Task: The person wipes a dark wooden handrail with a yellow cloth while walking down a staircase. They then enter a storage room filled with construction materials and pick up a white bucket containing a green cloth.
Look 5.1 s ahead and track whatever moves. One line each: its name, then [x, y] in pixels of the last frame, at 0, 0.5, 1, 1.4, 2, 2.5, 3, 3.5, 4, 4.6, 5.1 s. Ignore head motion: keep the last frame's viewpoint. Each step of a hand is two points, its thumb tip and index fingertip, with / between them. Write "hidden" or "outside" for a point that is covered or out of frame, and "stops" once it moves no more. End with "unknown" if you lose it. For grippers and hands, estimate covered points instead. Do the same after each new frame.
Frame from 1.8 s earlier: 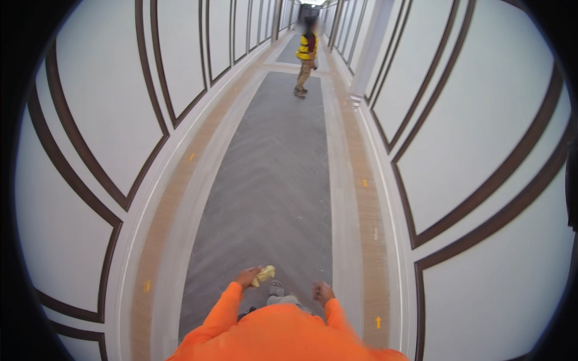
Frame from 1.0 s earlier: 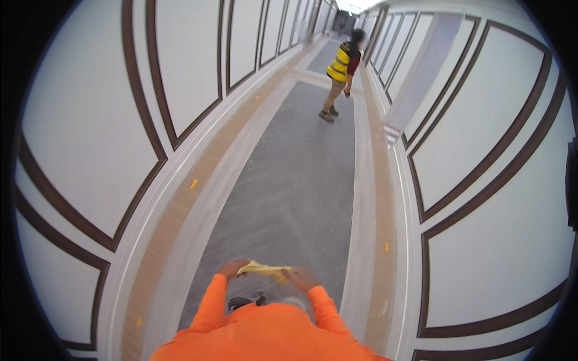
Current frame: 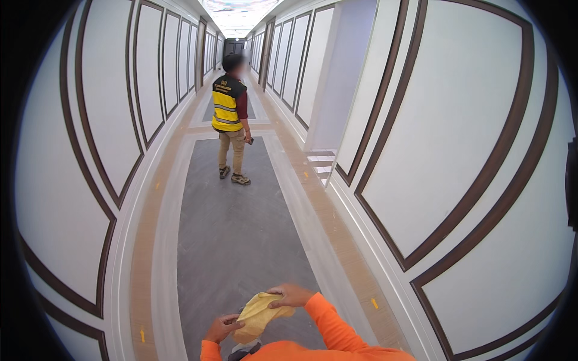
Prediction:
yellow cloth: [259, 314] [278, 220] [270, 178] [267, 158] [293, 131] [302, 121] [312, 120] [341, 112] [357, 104] [371, 115] [381, 118]
left hand: [243, 323]/[243, 319] [257, 223]/[261, 224] [267, 160]/[268, 162] [264, 147]/[264, 147] [288, 123]/[288, 126] [293, 117]/[290, 119] [308, 117]/[308, 116] [339, 108]/[339, 109] [354, 102]/[354, 103] [370, 113]/[370, 116] [379, 115]/[379, 117]
right hand: [267, 305]/[264, 298] [292, 207]/[286, 210] [285, 180]/[273, 184] [281, 158]/[273, 163] [303, 136]/[302, 137] [310, 121]/[311, 122] [320, 122]/[321, 121] [348, 115]/[348, 116] [360, 104]/[360, 105] [378, 115]/[377, 115] [387, 119]/[386, 121]

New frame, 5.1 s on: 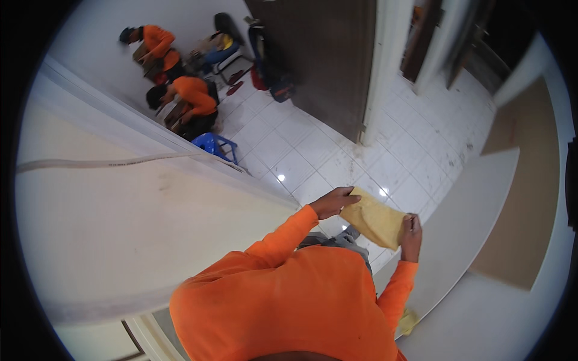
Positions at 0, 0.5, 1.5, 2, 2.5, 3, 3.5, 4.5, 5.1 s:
yellow cloth: [375, 219] [395, 127] [459, 61] [421, 28] [400, 12] [380, 2] [355, 3] outside [342, 46]
left hand: [360, 197]/[365, 196] [391, 118]/[396, 124] [458, 60]/[457, 60] [417, 27]/[416, 28] [395, 10]/[395, 13] [378, 2]/[377, 6] [347, 1]/[347, 5] outside/[318, 1] [344, 43]/[340, 48]
right hand: [408, 217]/[405, 218] [397, 140]/[394, 129] [464, 66]/[464, 68] [424, 26]/[422, 26] [401, 9]/[399, 12] outside/[381, 3] [359, 1]/[356, 3] outside [321, 17]/[322, 21]

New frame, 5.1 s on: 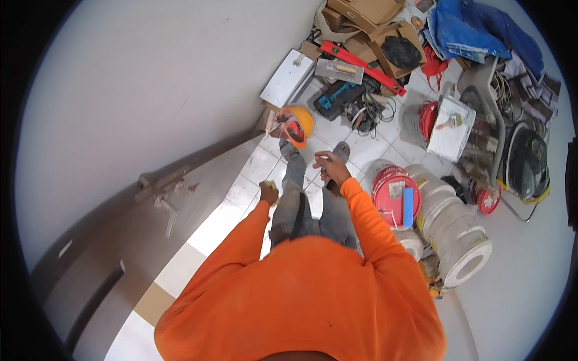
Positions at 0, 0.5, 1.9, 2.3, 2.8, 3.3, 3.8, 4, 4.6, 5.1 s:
yellow cloth: [268, 186] [288, 191] [292, 185] [290, 186] [286, 181] [279, 166] [293, 154] [309, 142] [318, 156] [321, 221]
orange hard hat: [294, 125] [297, 124] [327, 159] [297, 134] [298, 125] stops
left hand: [276, 190]/[266, 181] [290, 200]/[284, 187] [295, 189]/[288, 179] [294, 190]/[287, 181] [289, 186]/[284, 177] [282, 171]/[277, 161] [295, 159]/[293, 153] [313, 150]/[310, 141] [320, 163]/[318, 153] [315, 227]/[321, 218]
right hand: [318, 159]/[316, 156] [296, 137]/[314, 130] [333, 163]/[343, 162] [306, 140]/[317, 133] [316, 168]/[321, 163] [321, 219]/[328, 220] [314, 207]/[321, 206] [311, 197]/[316, 202] [291, 227]/[287, 228] [316, 249]/[314, 246]

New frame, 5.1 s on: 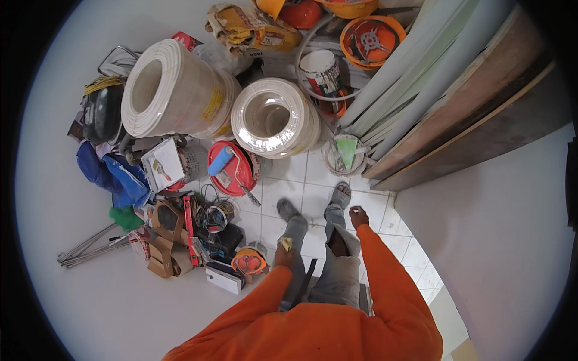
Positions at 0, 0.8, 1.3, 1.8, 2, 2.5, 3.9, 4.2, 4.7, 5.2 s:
yellow cloth: [286, 244] [308, 246] [311, 248] stops
shallow round plastic container: [345, 153] [345, 153] [336, 188] [305, 191] [301, 176] [311, 170] stops
triangular green scraper: [346, 149] [346, 149] [338, 179] [303, 180] [298, 169] [302, 165] stops
plaster-covered scoop with handle: hidden hidden [347, 154] [347, 154] [347, 154] [347, 153] [294, 177] stops
rectangular green scraper: hidden hidden hidden [332, 159] [332, 159] [332, 159] [332, 159] [332, 159] [336, 158] [354, 160]
left hand: [293, 249]/[285, 243] [309, 252]/[303, 244] [313, 252]/[307, 244] [313, 252]/[306, 243] [314, 253]/[308, 245] stops
right hand: [349, 210]/[351, 209] [352, 172]/[358, 174] [347, 205]/[347, 201] [321, 193]/[320, 192] [314, 184]/[317, 179] [354, 168]/[354, 170] [315, 184]/[317, 180] [338, 171]/[348, 157] [347, 169]/[350, 158] [356, 171]/[360, 172]

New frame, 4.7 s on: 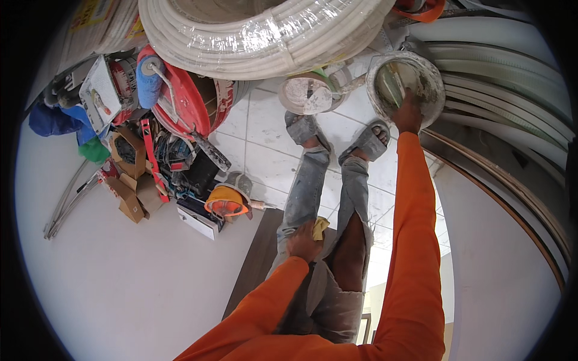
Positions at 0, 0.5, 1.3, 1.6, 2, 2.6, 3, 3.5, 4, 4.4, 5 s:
yellow cloth: [320, 227] [320, 227] [318, 227] [318, 227] [320, 227] [310, 223] [297, 221] [288, 219] [292, 217] [298, 216] [296, 160]
rectangular green scraper: [390, 88] [428, 110] [405, 140] [336, 109] [309, 103] [304, 101] [304, 103] [300, 102] [309, 112] [314, 106] [314, 106]
paintbrush with red-tipped handle: [399, 83] [393, 91] [381, 108] [310, 99] [296, 95] hidden hidden hidden [308, 99] [337, 116] [337, 116]
small flat metal blade: hidden hidden hidden hidden hidden hidden hidden hidden hidden [314, 100] [312, 151]
left hand: [321, 233]/[314, 220] [322, 232]/[314, 220] [319, 232]/[313, 222] [319, 232]/[313, 221] [322, 232]/[314, 221] [316, 226]/[306, 217] [306, 224]/[296, 216] [296, 219]/[287, 212] [299, 217]/[287, 211] [305, 218]/[293, 214] [309, 163]/[308, 162]
right hand: [397, 106]/[407, 91] [417, 124]/[420, 124] [400, 150]/[402, 143] [332, 126]/[335, 121] [321, 120]/[323, 107] [319, 94]/[322, 91] [320, 80]/[326, 84] [310, 77]/[326, 80] [315, 92]/[323, 91] [323, 95]/[325, 88] [322, 139]/[317, 138]

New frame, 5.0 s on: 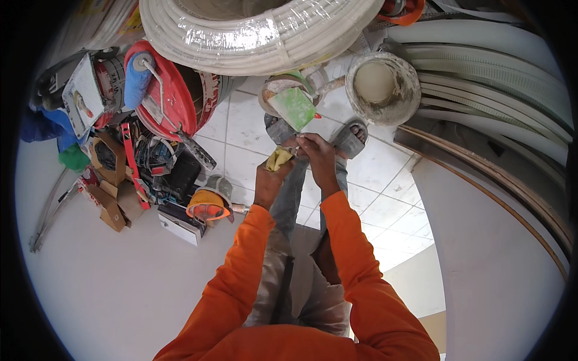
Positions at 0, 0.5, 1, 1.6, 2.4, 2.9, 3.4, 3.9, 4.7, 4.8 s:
yellow cloth: [278, 159] [272, 161] [272, 169] [272, 171] [272, 172] [283, 169] [277, 164] [320, 117] [390, 154] [377, 177]
plaster-stained white bucket: [382, 88] [382, 88] [382, 88] [382, 88] [382, 88] [382, 88] [382, 88] [382, 88] [394, 124] [395, 147]
small flat metal blade: [294, 149] [287, 143] [288, 154] [289, 166] [290, 159] [294, 154] [291, 148] hidden hidden hidden
left hand: [291, 161]/[290, 160] [286, 162]/[286, 161] [283, 171]/[285, 170] [286, 172]/[287, 171] [286, 174]/[286, 173] [295, 173]/[292, 170] [290, 167]/[286, 165] [331, 128]/[329, 123] [398, 163]/[396, 158] [390, 185]/[388, 178]
right hand: [303, 137]/[298, 137] [297, 130]/[289, 133] [293, 145]/[289, 148] [290, 156]/[286, 161] [290, 157]/[286, 167] [294, 156]/[292, 161] [303, 152]/[301, 153] [353, 198]/[347, 200] [352, 239]/[341, 242] [357, 239]/[348, 243]

